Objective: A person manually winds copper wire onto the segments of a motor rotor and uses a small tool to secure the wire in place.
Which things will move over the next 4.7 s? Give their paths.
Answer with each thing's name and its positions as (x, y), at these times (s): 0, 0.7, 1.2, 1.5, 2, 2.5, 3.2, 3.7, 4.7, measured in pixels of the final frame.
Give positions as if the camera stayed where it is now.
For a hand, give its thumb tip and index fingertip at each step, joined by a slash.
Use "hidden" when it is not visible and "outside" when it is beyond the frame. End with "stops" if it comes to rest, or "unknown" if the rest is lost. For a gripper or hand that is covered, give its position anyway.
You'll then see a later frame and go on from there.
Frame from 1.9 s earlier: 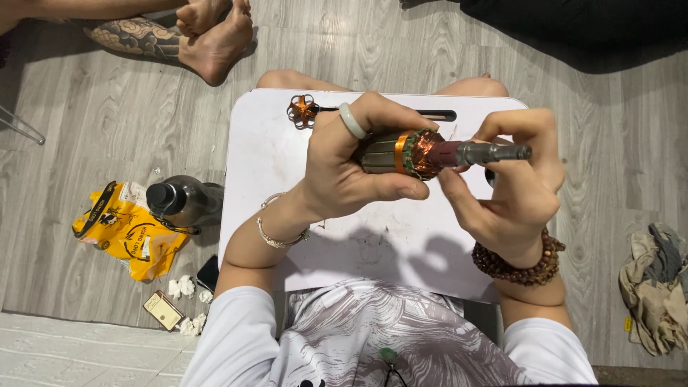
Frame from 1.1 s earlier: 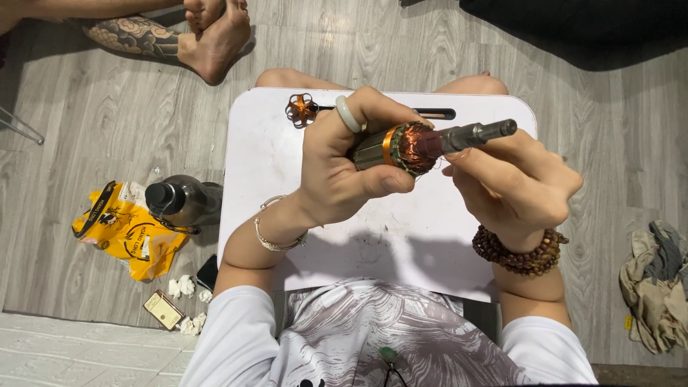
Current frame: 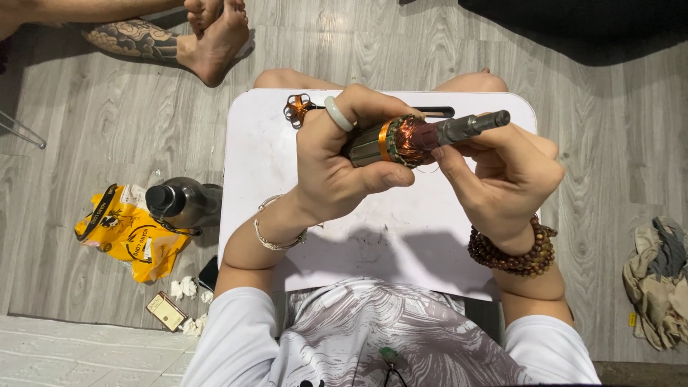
motor rotor with copper windings and steel shaft: (406, 141) (407, 132) (410, 152) (405, 143) (390, 133) (395, 137) (402, 138) (404, 136) (376, 99)
thin copper wire strand: (433, 157) (426, 154) (433, 167) (420, 167) (421, 156) (410, 174) (416, 167) (430, 147) (404, 151)
left hand: (416, 186)/(406, 117) (420, 173)/(401, 111) (423, 198)/(408, 127) (419, 188)/(401, 118) (403, 178)/(385, 110) (398, 185)/(388, 114) (412, 189)/(394, 112) (415, 185)/(395, 110) (377, 136)/(372, 89)
right hand: (437, 148)/(455, 133) (440, 156)/(451, 142) (434, 164)/(442, 141) (432, 169)/(449, 140) (426, 161)/(444, 155) (425, 203)/(417, 186) (422, 179)/(429, 162) (447, 145)/(461, 138) (420, 152)/(413, 155)

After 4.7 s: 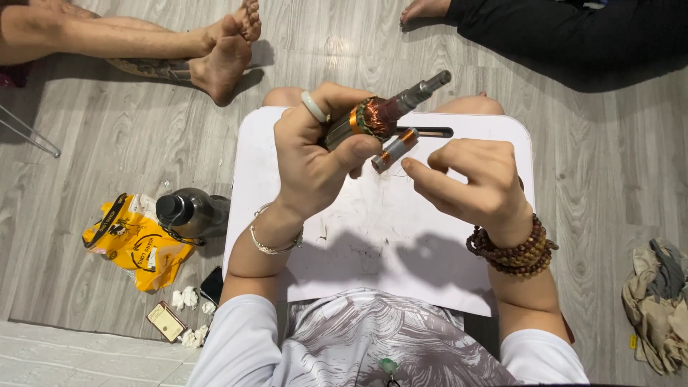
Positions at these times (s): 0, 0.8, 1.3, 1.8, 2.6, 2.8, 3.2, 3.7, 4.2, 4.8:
motor rotor with copper windings and steel shaft: (376, 116) (422, 198) (412, 159) (403, 135) (401, 98) (399, 92) (404, 100) (393, 98) (403, 85) (398, 95)
thin copper wire strand: (402, 164) (424, 175) (408, 139) (407, 155) (405, 144) (405, 145) (408, 148) (413, 148) (407, 147) (408, 156)
left hand: (377, 148)/(372, 108) (424, 223)/(424, 171) (401, 181)/(396, 140) (396, 159)/(397, 119) (396, 112)/(411, 76) (395, 105)/(406, 75) (398, 132)/(419, 80) (388, 132)/(406, 74) (398, 112)/(417, 58) (396, 122)/(409, 75)
right hand: (416, 165)/(410, 169) (428, 172)/(426, 165) (415, 142)/(414, 139) (407, 148)/(408, 137) (406, 145)/(409, 139) (408, 145)/(408, 142) (413, 154)/(412, 151) (421, 156)/(418, 147) (417, 154)/(412, 144) (420, 161)/(413, 154)

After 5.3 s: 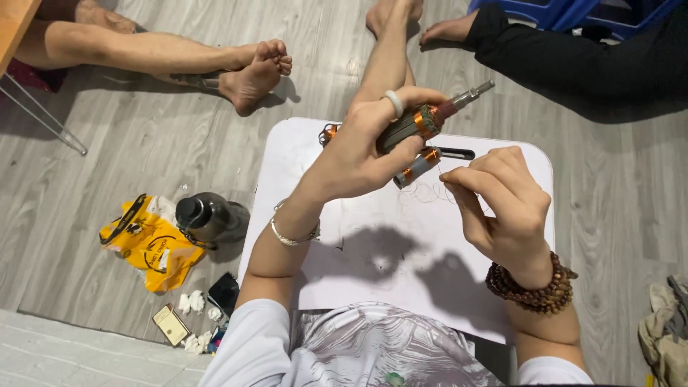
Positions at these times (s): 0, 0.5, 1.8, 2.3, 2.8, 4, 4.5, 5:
motor rotor with copper windings and steel shaft: (427, 120) (443, 161) (452, 218) (452, 234) (455, 250) (454, 215) (462, 155) (474, 158)
thin copper wire strand: (440, 177) (453, 183) (455, 194) (450, 198) (449, 204) (436, 188) (439, 201) (474, 174)
left hand: (414, 145)/(445, 105) (434, 171)/(447, 147) (452, 234)/(437, 198) (451, 245)/(451, 215) (451, 263)/(453, 229) (446, 234)/(452, 196) (457, 177)/(445, 138) (464, 178)/(457, 146)
right hand: (449, 179)/(446, 180) (468, 166)/(463, 176) (459, 183)/(460, 189) (453, 192)/(456, 196) (448, 196)/(453, 193) (443, 204)/(436, 197) (455, 187)/(498, 142) (456, 180)/(474, 154)

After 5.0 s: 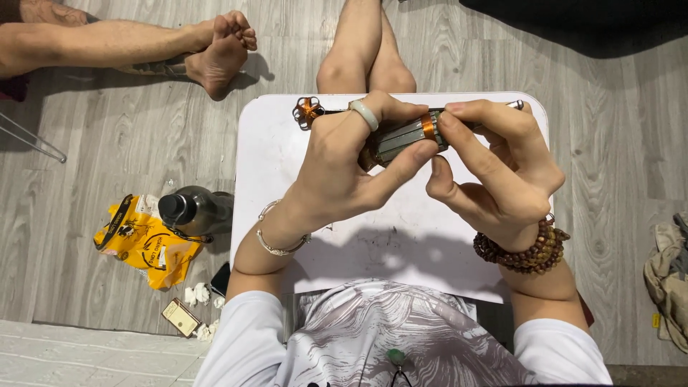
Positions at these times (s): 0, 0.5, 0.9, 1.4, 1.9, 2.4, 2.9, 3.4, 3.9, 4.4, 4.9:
motor rotor with copper windings and steel shaft: (436, 128) (431, 124) (416, 110) (399, 98) (385, 105) (391, 92) (415, 122) (414, 151) (415, 176) (422, 198) (417, 231)
thin copper wire strand: (441, 145) (443, 140) (421, 132) (423, 123) (414, 132) (406, 140) (419, 148) (419, 146) (416, 161) (421, 176) (430, 196)
left hand: (429, 151)/(417, 117) (429, 147)/(417, 112) (413, 126)/(403, 98) (381, 102)/(412, 66) (385, 138)/(396, 76) (385, 123)/(391, 59) (400, 147)/(389, 119) (405, 172)/(408, 135) (410, 187)/(397, 160) (416, 215)/(407, 172) (405, 255)/(408, 215)
right hand: (426, 153)/(440, 122) (439, 150)/(448, 118) (422, 135)/(411, 122) (441, 121)/(419, 116) (429, 143)/(412, 136) (416, 146)/(412, 135) (432, 154)/(422, 151) (436, 147)/(425, 144) (419, 162)/(425, 157) (434, 178)/(429, 171) (441, 203)/(437, 181)

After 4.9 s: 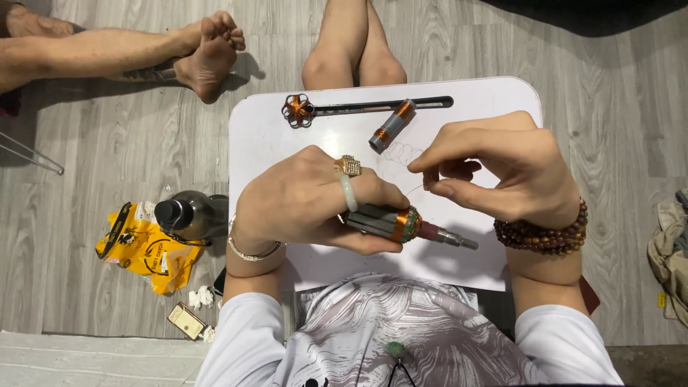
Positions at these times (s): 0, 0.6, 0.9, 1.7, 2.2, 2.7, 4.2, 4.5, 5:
motor rotor with copper windings and steel shaft: (405, 225) (400, 226) (401, 226) (394, 229) (397, 226) (395, 226) (407, 221) (410, 228) (401, 166)
thin copper wire strand: (417, 187) (416, 195) (416, 196) (416, 197) (418, 205) (418, 205) (438, 193) (430, 179) (426, 144)
left hand: (394, 249)/(394, 208) (391, 251)/(392, 209) (393, 250)/(391, 208) (388, 252)/(385, 210) (391, 250)/(386, 206) (389, 251)/(384, 203) (397, 249)/(396, 203) (399, 250)/(399, 213) (386, 199)/(394, 134)
right hand: (430, 194)/(423, 171) (430, 198)/(427, 192) (427, 202)/(425, 194) (420, 212)/(423, 184) (415, 209)/(436, 201) (418, 211)/(432, 201) (443, 197)/(444, 178) (428, 178)/(428, 166) (433, 164)/(432, 143)

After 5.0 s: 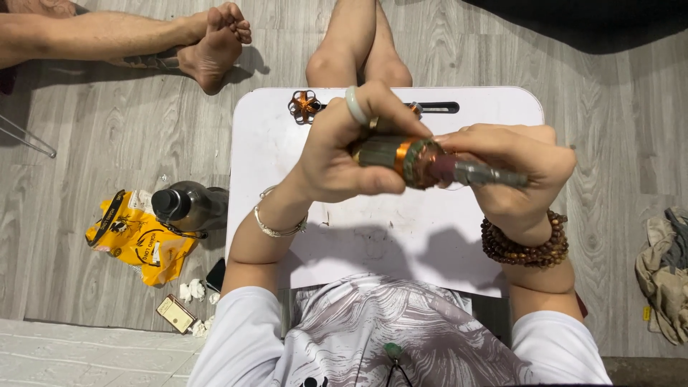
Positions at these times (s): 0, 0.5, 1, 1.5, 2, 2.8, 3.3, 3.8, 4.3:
motor rotor with copper windings and steel shaft: (420, 162) (416, 159) (436, 163) (432, 168) (435, 175) (434, 174) (432, 175) (427, 177) (428, 171)
thin copper wire strand: (441, 143) (448, 148) (460, 141) (454, 143) (466, 157) (466, 162) (460, 153) (458, 150) (456, 160)
left hand: (404, 194)/(414, 130) (397, 184)/(414, 126) (422, 193)/(432, 135) (414, 194)/(431, 138) (411, 197)/(436, 145) (415, 202)/(431, 142) (412, 202)/(427, 142) (408, 207)/(422, 145) (405, 196)/(427, 137)
right hand: (446, 163)/(447, 142) (462, 183)/(466, 134) (463, 144)/(468, 127) (453, 150)/(467, 137) (480, 127)/(473, 153) (486, 171)/(482, 155) (469, 165)/(478, 149) (458, 150)/(480, 140) (464, 157)/(476, 192)

